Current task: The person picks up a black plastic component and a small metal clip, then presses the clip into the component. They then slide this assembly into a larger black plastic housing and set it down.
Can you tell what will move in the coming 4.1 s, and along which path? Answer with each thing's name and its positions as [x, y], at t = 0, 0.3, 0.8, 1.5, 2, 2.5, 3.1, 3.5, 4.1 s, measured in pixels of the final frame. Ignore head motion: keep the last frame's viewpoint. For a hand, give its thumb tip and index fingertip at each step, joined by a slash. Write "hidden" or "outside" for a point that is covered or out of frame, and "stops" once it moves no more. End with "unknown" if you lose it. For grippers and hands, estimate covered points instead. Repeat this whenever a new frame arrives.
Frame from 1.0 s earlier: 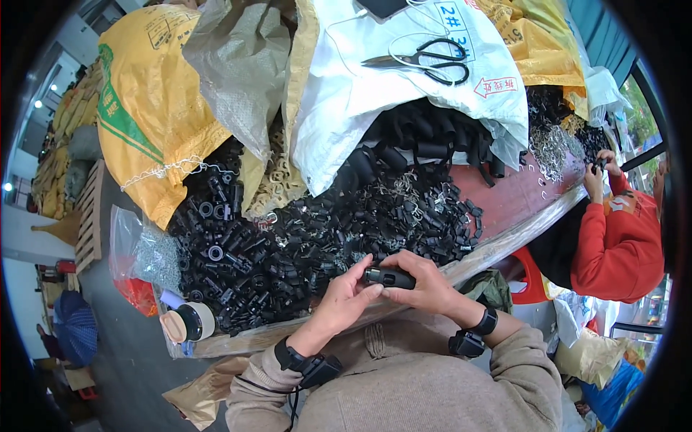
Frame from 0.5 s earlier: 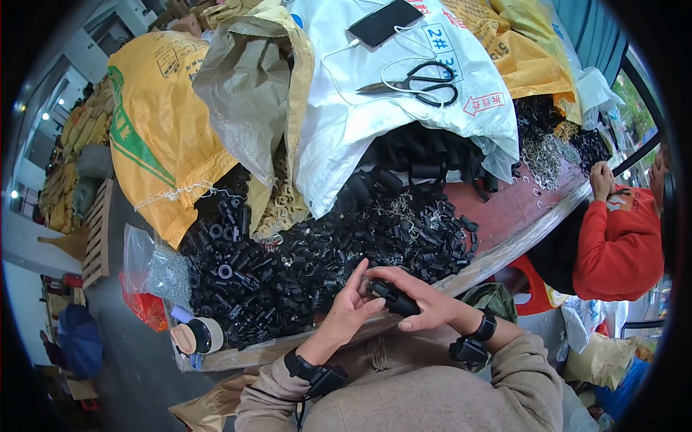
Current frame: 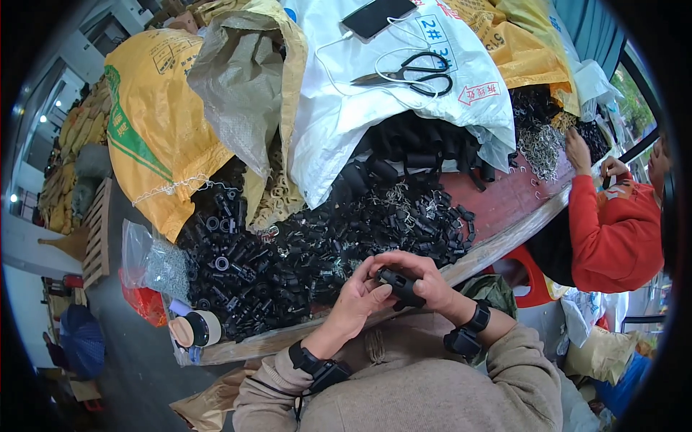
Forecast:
large black plastic housing: [401, 287] [448, 282] [499, 317] [405, 311] [484, 309] hidden hidden hidden hidden
black plastic tubular component: hidden hidden hidden hidden hidden [240, 218] [234, 233] [307, 277] [340, 275]
left hand: [388, 288]/[379, 259] [374, 281]/[363, 258] [317, 247]/[316, 232] [402, 276]/[409, 240] [271, 223]/[264, 214] [256, 250]/[249, 241] [237, 245]/[233, 234] [314, 281]/[311, 269] [357, 277]/[356, 272]
right hand: [416, 288]/[379, 259] [468, 269]/[435, 262] [508, 299]/[496, 301] [401, 340]/[382, 299] [478, 316]/[484, 299] [409, 293]/[407, 286] [369, 269]/[370, 265] [372, 269]/[370, 265] [359, 274]/[352, 261]

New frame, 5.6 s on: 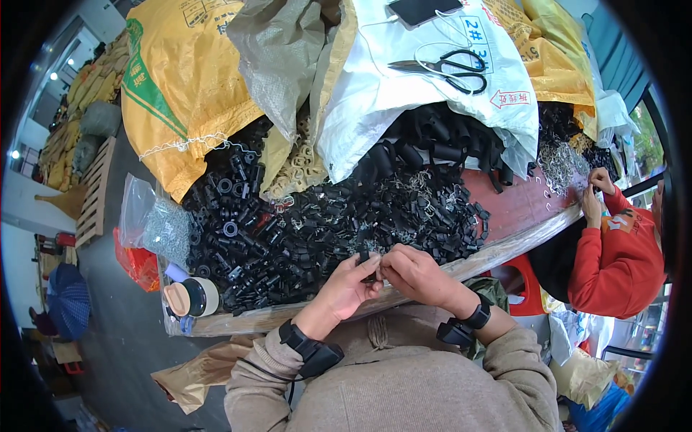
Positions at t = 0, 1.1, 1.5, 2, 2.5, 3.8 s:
black plastic tubular component: [369, 266] [382, 262] [380, 257] [381, 257] [382, 246] [386, 250]
small metal clip: hidden hidden hidden [435, 203] [396, 244] [399, 253]
left hand: [373, 258]/[381, 261] [382, 269]/[393, 263] [372, 262]/[384, 256] [374, 263]/[386, 257] [375, 256]/[389, 244] [376, 255]/[391, 248]
right hand: [386, 271]/[387, 267] [393, 275]/[394, 271] [430, 210]/[432, 205] [436, 209]/[440, 207] [404, 242]/[406, 240] [405, 255]/[407, 255]

